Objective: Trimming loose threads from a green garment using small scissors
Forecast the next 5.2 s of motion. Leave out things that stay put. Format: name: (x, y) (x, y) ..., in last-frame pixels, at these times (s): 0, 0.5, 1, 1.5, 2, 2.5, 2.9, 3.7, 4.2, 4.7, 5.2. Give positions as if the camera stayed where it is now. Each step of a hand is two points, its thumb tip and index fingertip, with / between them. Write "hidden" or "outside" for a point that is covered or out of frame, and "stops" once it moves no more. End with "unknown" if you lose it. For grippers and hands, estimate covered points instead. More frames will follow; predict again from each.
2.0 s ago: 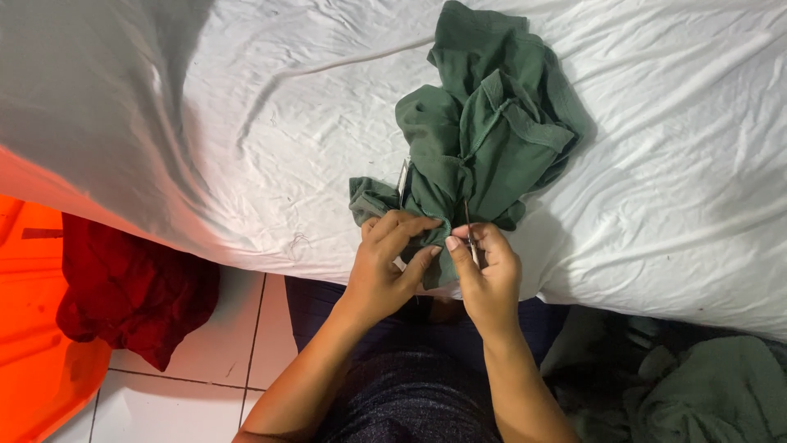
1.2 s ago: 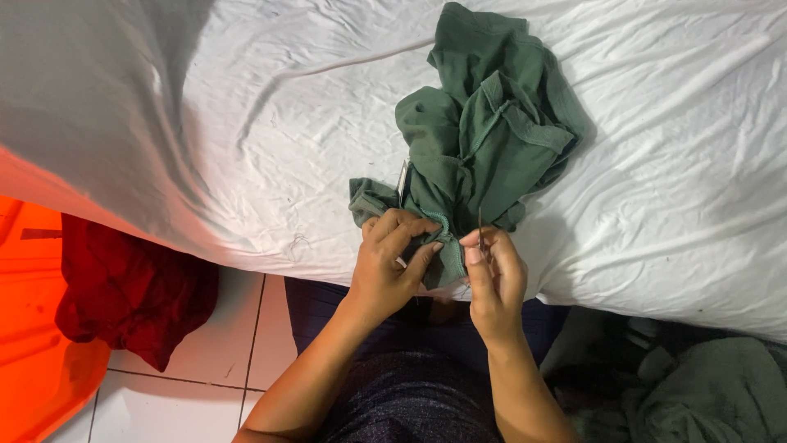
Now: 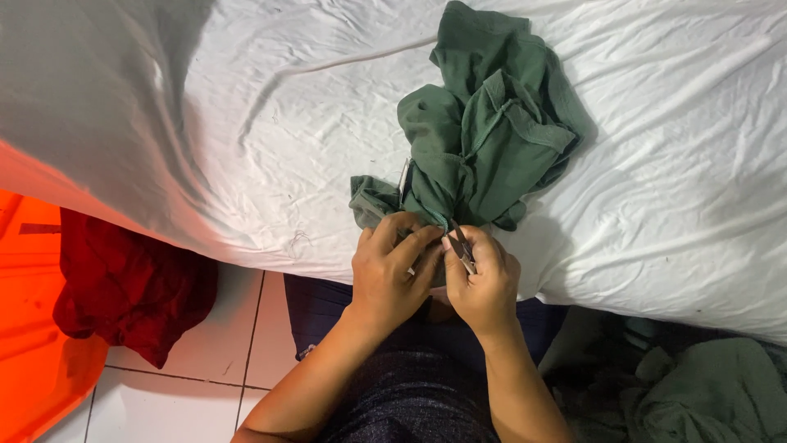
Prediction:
small thread snips: (464, 250) (485, 247) (459, 275) (437, 272) (435, 273) (436, 267) (429, 254) (433, 265) (434, 253) stops
left hand: (440, 240)/(440, 229) (426, 233)/(426, 229) (412, 231)/(415, 235) (413, 230)/(416, 238) (413, 232)/(416, 240) (412, 229)/(417, 241) (408, 229)/(415, 239) (413, 236)/(420, 248) stops
right hand: (450, 236)/(451, 234) (486, 254)/(455, 240) (472, 281)/(435, 285) (446, 274)/(427, 298) (443, 262)/(422, 286) (445, 262)/(421, 276) (438, 260)/(422, 275) (444, 261)/(419, 276) (442, 252)/(425, 268) stops

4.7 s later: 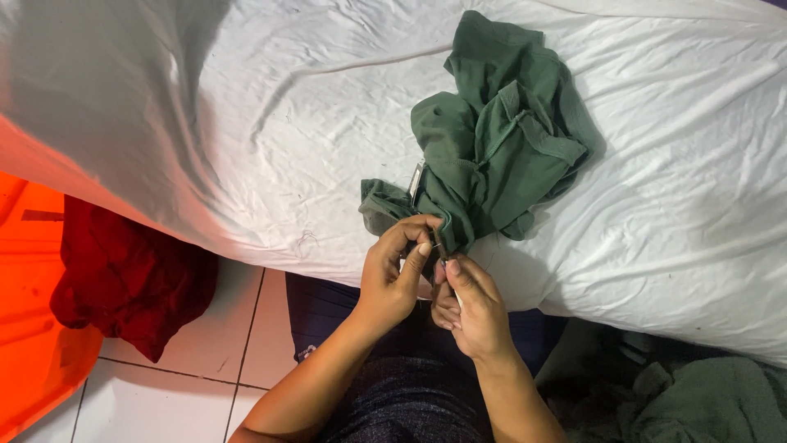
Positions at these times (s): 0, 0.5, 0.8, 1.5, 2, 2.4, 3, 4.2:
green garment with hang tag: (496, 141) (496, 141) (496, 142) (495, 141) (497, 146) (498, 152) (500, 156) (510, 159)
small thread snips: (443, 258) (447, 262) (448, 264) (451, 258) (458, 265) (507, 260) (539, 223) (511, 247)
left hand: (425, 239)/(432, 252) (424, 240)/(430, 254) (423, 240)/(429, 256) (427, 246)/(431, 260) (429, 250)/(431, 264) (431, 253)/(435, 266) (400, 232)/(385, 188) (427, 235)/(426, 235)
right hand: (454, 262)/(435, 280) (456, 259)/(432, 275) (457, 260)/(434, 276) (459, 264)/(438, 280) (467, 260)/(444, 279) (462, 252)/(487, 236) (510, 218)/(510, 217) (472, 238)/(484, 239)

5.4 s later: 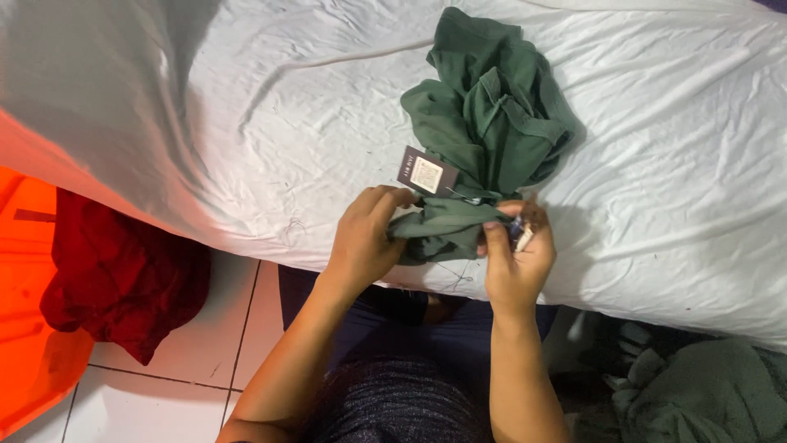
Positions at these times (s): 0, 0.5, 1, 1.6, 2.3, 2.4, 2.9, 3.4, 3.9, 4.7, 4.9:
green garment with hang tag: (480, 140) (463, 130) (454, 147) (477, 126) (463, 157) (465, 158) (459, 155) (459, 154) (470, 154) stops
small thread snips: (523, 228) (461, 254) hidden hidden (632, 169) (628, 189) (491, 214) (493, 217) (416, 239) (476, 220) (461, 222)
left hand: (404, 233)/(411, 200) (346, 127)/(351, 75) (317, 141)/(328, 86) (280, 156)/(297, 105) (280, 161)/(303, 115) (281, 164)/(303, 118) (299, 178)/(325, 133) (327, 189)/(352, 143) (356, 198)/(369, 152) (354, 235)/(330, 175) (384, 234)/(332, 173)
right hand: (489, 217)/(500, 215) (421, 241)/(434, 241) (511, 137)/(556, 140) (535, 136)/(565, 121) (560, 172)/(584, 156) (588, 185)/(613, 176) (446, 210)/(471, 182) (459, 212)/(455, 217) (382, 238)/(390, 239) (441, 219)/(446, 219) (431, 221)/(435, 225)

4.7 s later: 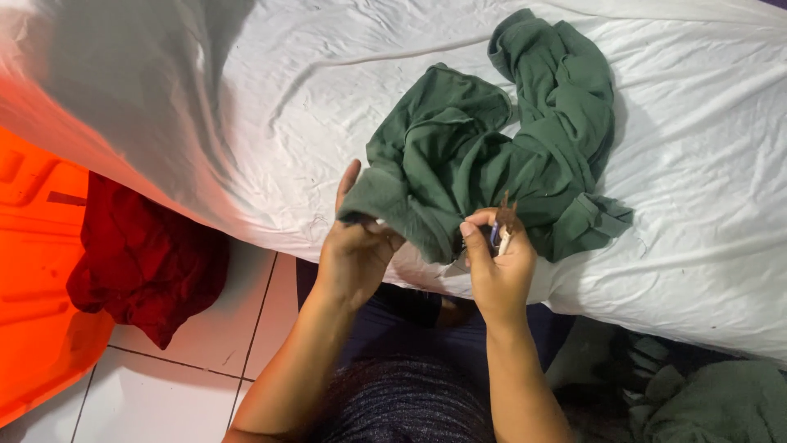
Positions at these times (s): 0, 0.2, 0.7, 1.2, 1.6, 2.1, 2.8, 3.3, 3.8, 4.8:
green garment with hang tag: (498, 160) (496, 161) (498, 159) (499, 157) (497, 157) (500, 158) (504, 158) (489, 157) (508, 161) (524, 157)
small thread snips: (502, 226) (487, 228) (470, 231) (488, 230) (490, 225) (427, 227) (465, 212) (526, 222) (517, 232) (478, 234)
left hand: (378, 235)/(356, 174) (410, 236)/(360, 173) (418, 221)/(371, 177) (403, 215)/(386, 182) (383, 208)/(362, 203) (407, 230)/(387, 209) (409, 243)/(400, 205) (369, 226)/(349, 176) (455, 285)/(451, 211) (454, 236)/(429, 192)
right hand: (467, 224)/(471, 224) (457, 225)/(461, 229) (438, 232)/(446, 235) (443, 235)/(473, 209) (459, 234)/(468, 231) (402, 222)/(413, 214) (435, 209)/(440, 212) (489, 218)/(497, 209) (473, 241)/(492, 227) (450, 218)/(460, 221)

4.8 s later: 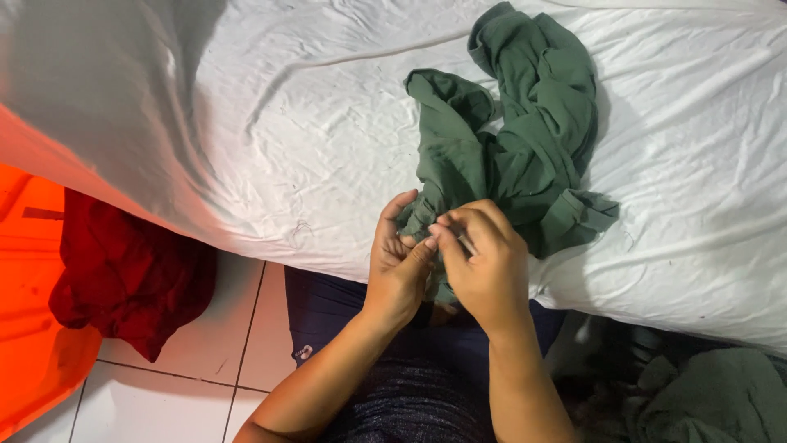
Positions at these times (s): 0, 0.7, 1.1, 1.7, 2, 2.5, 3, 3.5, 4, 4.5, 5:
small thread snips: (461, 237) (455, 239) (499, 225) (472, 237) (454, 246) (451, 243) (454, 242) (456, 244) (449, 253) (456, 250) (450, 293)
left hand: (438, 239)/(411, 195) (433, 243)/(417, 199) (427, 240)/(417, 204) (423, 232)/(424, 216) (415, 232)/(420, 216) (414, 226)/(418, 232) (413, 221)/(417, 223) (416, 229)/(423, 237) (426, 236)/(429, 232) (416, 239)/(423, 238) (416, 232)/(422, 243)
right hand: (432, 223)/(442, 225) (425, 227)/(442, 222) (475, 215)/(474, 230) (452, 219)/(449, 232) (429, 234)/(435, 230) (432, 236)/(431, 238) (434, 239)/(435, 240) (437, 239)/(436, 242) (434, 237)/(433, 241) (439, 241)/(438, 245) (459, 285)/(433, 297)

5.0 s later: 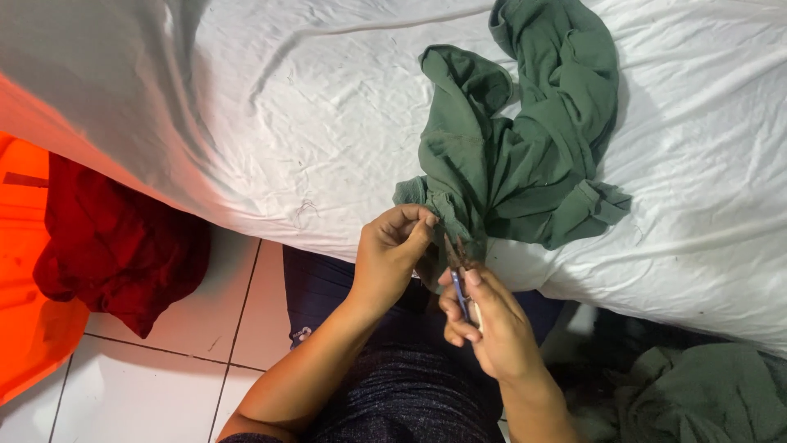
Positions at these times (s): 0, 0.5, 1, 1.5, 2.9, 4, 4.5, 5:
green garment with hang tag: (513, 141) (513, 142) (514, 142) (519, 143) (486, 139) (485, 125) (483, 133) (463, 136)
small thread snips: (461, 281) (518, 228) (504, 215) (499, 244) (548, 229) (560, 204) (657, 209) (480, 231)
left hand: (431, 216)/(436, 227) (431, 242)/(438, 243) (407, 221)/(408, 175) (412, 205)/(408, 201) (380, 181)/(333, 123) (414, 222)/(403, 159) (344, 156)/(345, 150) (322, 171)/(342, 149)
right hand: (471, 273)/(443, 283) (494, 236)/(493, 231) (480, 220)/(479, 214) (473, 244)/(474, 241) (496, 222)/(537, 201) (513, 204)/(547, 196) (622, 203)/(623, 205) (446, 243)/(466, 222)

